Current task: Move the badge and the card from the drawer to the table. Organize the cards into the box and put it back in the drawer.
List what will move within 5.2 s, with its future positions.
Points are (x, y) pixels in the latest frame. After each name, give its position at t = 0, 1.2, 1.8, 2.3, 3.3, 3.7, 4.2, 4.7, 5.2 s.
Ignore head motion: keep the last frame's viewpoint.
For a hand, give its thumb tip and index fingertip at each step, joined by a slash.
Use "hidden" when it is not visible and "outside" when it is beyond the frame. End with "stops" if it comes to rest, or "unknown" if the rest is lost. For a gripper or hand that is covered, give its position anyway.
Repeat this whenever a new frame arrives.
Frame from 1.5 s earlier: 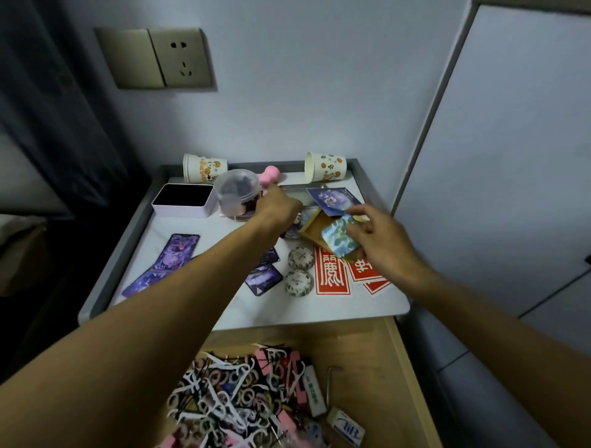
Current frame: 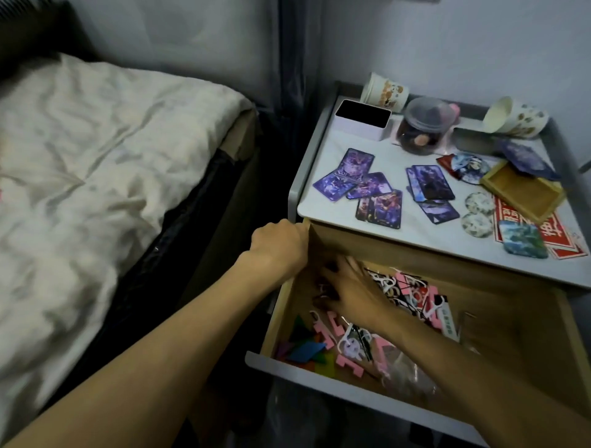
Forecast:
pile of white picks, hair ties and pink pieces: (383, 314) (424, 320) (445, 327) (437, 337) (441, 337) (440, 341) (444, 328) stops
left hand: (297, 241)/(296, 250) (313, 249)/(306, 248) (310, 247)/(307, 250) (311, 248)/(308, 251) (308, 252)/(307, 251) (307, 258)/(307, 255) (390, 181)/(391, 181) (380, 157)/(376, 157) (344, 119)/(345, 119)
right hand: (315, 300)/(316, 278) (369, 339)/(370, 339) (377, 295)/(385, 274) (404, 303)/(410, 292) (390, 319)/(398, 314) (396, 317)/(401, 309) (477, 207)/(472, 195) (410, 179)/(410, 161) (371, 127)/(371, 114)

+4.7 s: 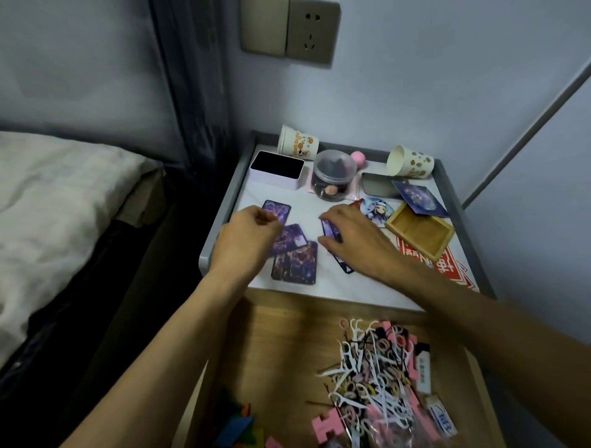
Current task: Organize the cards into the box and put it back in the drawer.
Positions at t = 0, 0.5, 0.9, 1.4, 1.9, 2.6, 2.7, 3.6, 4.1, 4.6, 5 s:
lilac tin box: (276, 170) (276, 170) (262, 159) (186, 187) (150, 195) (157, 201) (153, 200) (159, 199) (254, 250) (332, 323) (334, 325)
purple character card: (276, 212) (276, 212) (276, 212) (274, 215) (272, 219) (276, 224) (266, 225) (252, 229) (342, 259) (374, 328) (368, 336)
purple character card: (248, 243) (248, 243) (248, 243) (248, 243) (248, 243) (248, 243) (248, 243) (241, 243) (314, 233) (342, 312) (334, 324)
left hand: (281, 221)/(280, 219) (241, 188)/(245, 185) (199, 162)/(201, 172) (182, 192)/(187, 197) (138, 193)/(144, 187) (143, 198)/(148, 195) (139, 197)/(146, 196) (149, 197)/(157, 195) (239, 252)/(249, 244) (341, 314)/(346, 309) (340, 321)/(344, 312)
right hand: (320, 232)/(320, 213) (284, 179)/(284, 166) (281, 178)/(274, 168) (211, 192)/(204, 186) (272, 222)/(254, 212) (270, 197)/(267, 203) (262, 201)/(256, 207) (245, 244)/(242, 218) (331, 243)/(329, 230) (366, 311)/(365, 303) (354, 318)/(361, 312)

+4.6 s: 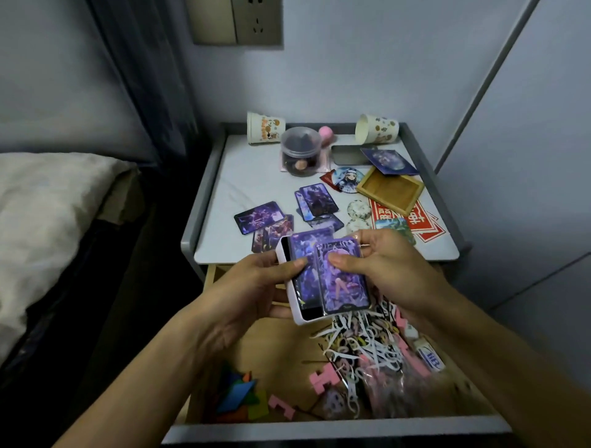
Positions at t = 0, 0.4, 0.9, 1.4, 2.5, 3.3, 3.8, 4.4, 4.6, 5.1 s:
lilac tin box: (305, 277) (309, 281) (320, 287) (287, 268) (149, 213) (149, 210) (155, 210) (162, 213) (170, 217) (276, 272)
purple character card: (343, 275) (341, 285) (323, 287) (287, 267) (145, 207) (145, 206) (151, 206) (159, 209) (168, 213) hidden
purple character card: (309, 263) (306, 278) hidden hidden hidden hidden hidden hidden hidden hidden
purple character card: (259, 217) (259, 217) (259, 217) (259, 217) (245, 216) (278, 206) (271, 231) (286, 225) (286, 221) (306, 263)
purple character card: (280, 230) (280, 230) (280, 230) (280, 230) (280, 230) (280, 230) (280, 230) (275, 228) (272, 223) (282, 266)
left hand: (308, 265)/(316, 263) (312, 274)/(317, 268) (317, 279)/(321, 270) (282, 260)/(287, 261) (150, 205)/(156, 205) (146, 205)/(149, 201) (150, 205)/(155, 201) (156, 208)/(164, 204) (169, 212)/(174, 207) (272, 255)/(281, 262)
right hand: (331, 259)/(329, 252) (323, 268)/(331, 264) (319, 269)/(336, 277) (287, 256)/(297, 250) (247, 230)/(250, 207) (277, 193)/(275, 196) (260, 247)/(280, 215) (281, 227)/(293, 199) (284, 218)/(293, 201) (303, 260)/(305, 239)

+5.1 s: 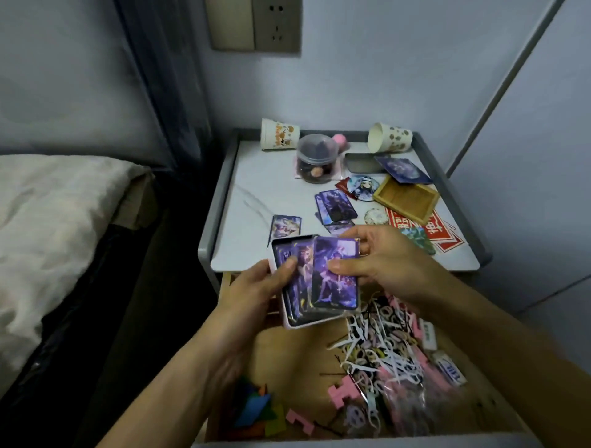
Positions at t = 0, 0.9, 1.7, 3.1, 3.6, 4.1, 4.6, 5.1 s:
lilac tin box: (303, 282) (311, 301) (252, 263) (230, 251) (201, 235) (201, 236) (197, 233) (267, 254)
purple character card: (335, 272) (310, 287) (251, 259) (230, 248) (197, 231) (197, 232) (194, 229) (266, 251)
purple character card: (285, 228) (285, 228) (285, 228) (285, 228) (285, 228) (284, 242) (277, 248) (287, 247)
purple character card: (338, 227) (338, 227) (339, 245) (312, 234) (276, 224) (272, 257) (261, 269) (317, 222)
left hand: (301, 264)/(307, 271) (313, 287)/(315, 285) (249, 253)/(256, 252) (227, 243)/(234, 241) (194, 227)/(205, 225) (195, 226)/(206, 225) (191, 223)/(201, 223) (264, 244)/(274, 250)
right hand: (332, 270)/(331, 248) (305, 284)/(311, 250) (338, 298)/(334, 255) (323, 236)/(322, 228) (268, 273)/(274, 235) (295, 273)/(272, 257) (276, 277)/(257, 261) (330, 235)/(316, 213)

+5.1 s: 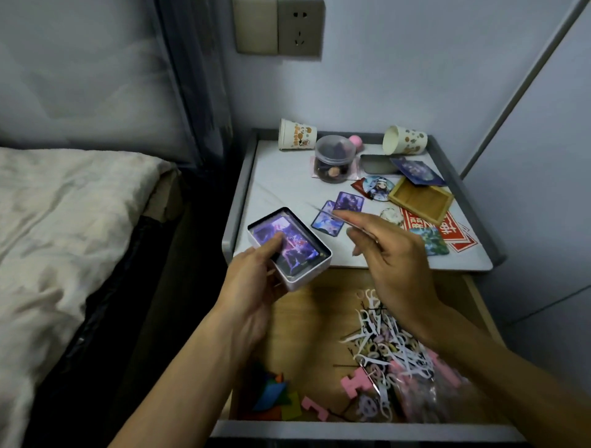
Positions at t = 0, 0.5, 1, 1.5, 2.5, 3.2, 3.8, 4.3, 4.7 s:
lilac tin box: (289, 248) (317, 258) (332, 270) (320, 271) (262, 239) (270, 245) (325, 258) (326, 265) (340, 273)
purple character card: (289, 244) (310, 256) hidden hidden hidden hidden hidden hidden hidden
purple character card: (304, 243) (320, 241) (308, 252) hidden hidden hidden hidden hidden hidden
purple character card: (338, 218) (346, 240) (342, 247) (321, 266) (262, 235) (271, 242) (319, 257) (319, 264) hidden
blue character card: (326, 220) (326, 220) (326, 220) (326, 220) (326, 220) (333, 234) (343, 252) (355, 273) (347, 281)
dark purple character card: (348, 204) (348, 204) (348, 204) (348, 204) (348, 204) (324, 235) (343, 238) (357, 244) (350, 249)
left hand: (287, 238)/(296, 243) (317, 242)/(324, 246) (324, 254)/(331, 258) (318, 261)/(323, 259) (262, 231)/(264, 228) (273, 238)/(276, 237) (324, 248)/(331, 251) (328, 255)/(325, 253) (338, 260)/(339, 262)
right hand: (351, 230)/(338, 209) (344, 263)/(341, 228) (344, 252)/(350, 220) (326, 265)/(327, 236) (302, 211)/(318, 182) (349, 247)/(335, 225) (350, 253)/(337, 236) (361, 256)/(359, 242) (357, 258)/(351, 252)

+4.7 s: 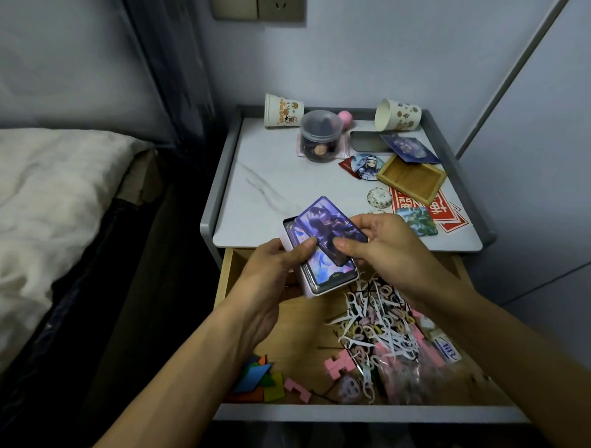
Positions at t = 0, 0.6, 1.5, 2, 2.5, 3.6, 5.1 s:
lilac tin box: (319, 256) (315, 249) (319, 258) (315, 247) (294, 209) (303, 212) (327, 254)
illustrated tin lid: (368, 141) (368, 141) (368, 141) (368, 141) (368, 141) (386, 116) (350, 237)
dark purple character card: (330, 230) (315, 241) (317, 253) (313, 242) (294, 206) (303, 210) (314, 235)
left hand: (316, 242)/(319, 244) (312, 238)/(315, 240) (315, 239)/(322, 251) (315, 235)/(320, 240) (285, 197)/(292, 204) (299, 202)/(305, 206) (332, 240)/(338, 241)
right hand: (337, 240)/(330, 234) (328, 239)/(328, 209) (322, 274)/(309, 225) (323, 263)/(310, 209) (318, 174)/(309, 159) (397, 106)/(394, 123) (329, 248)/(367, 199)

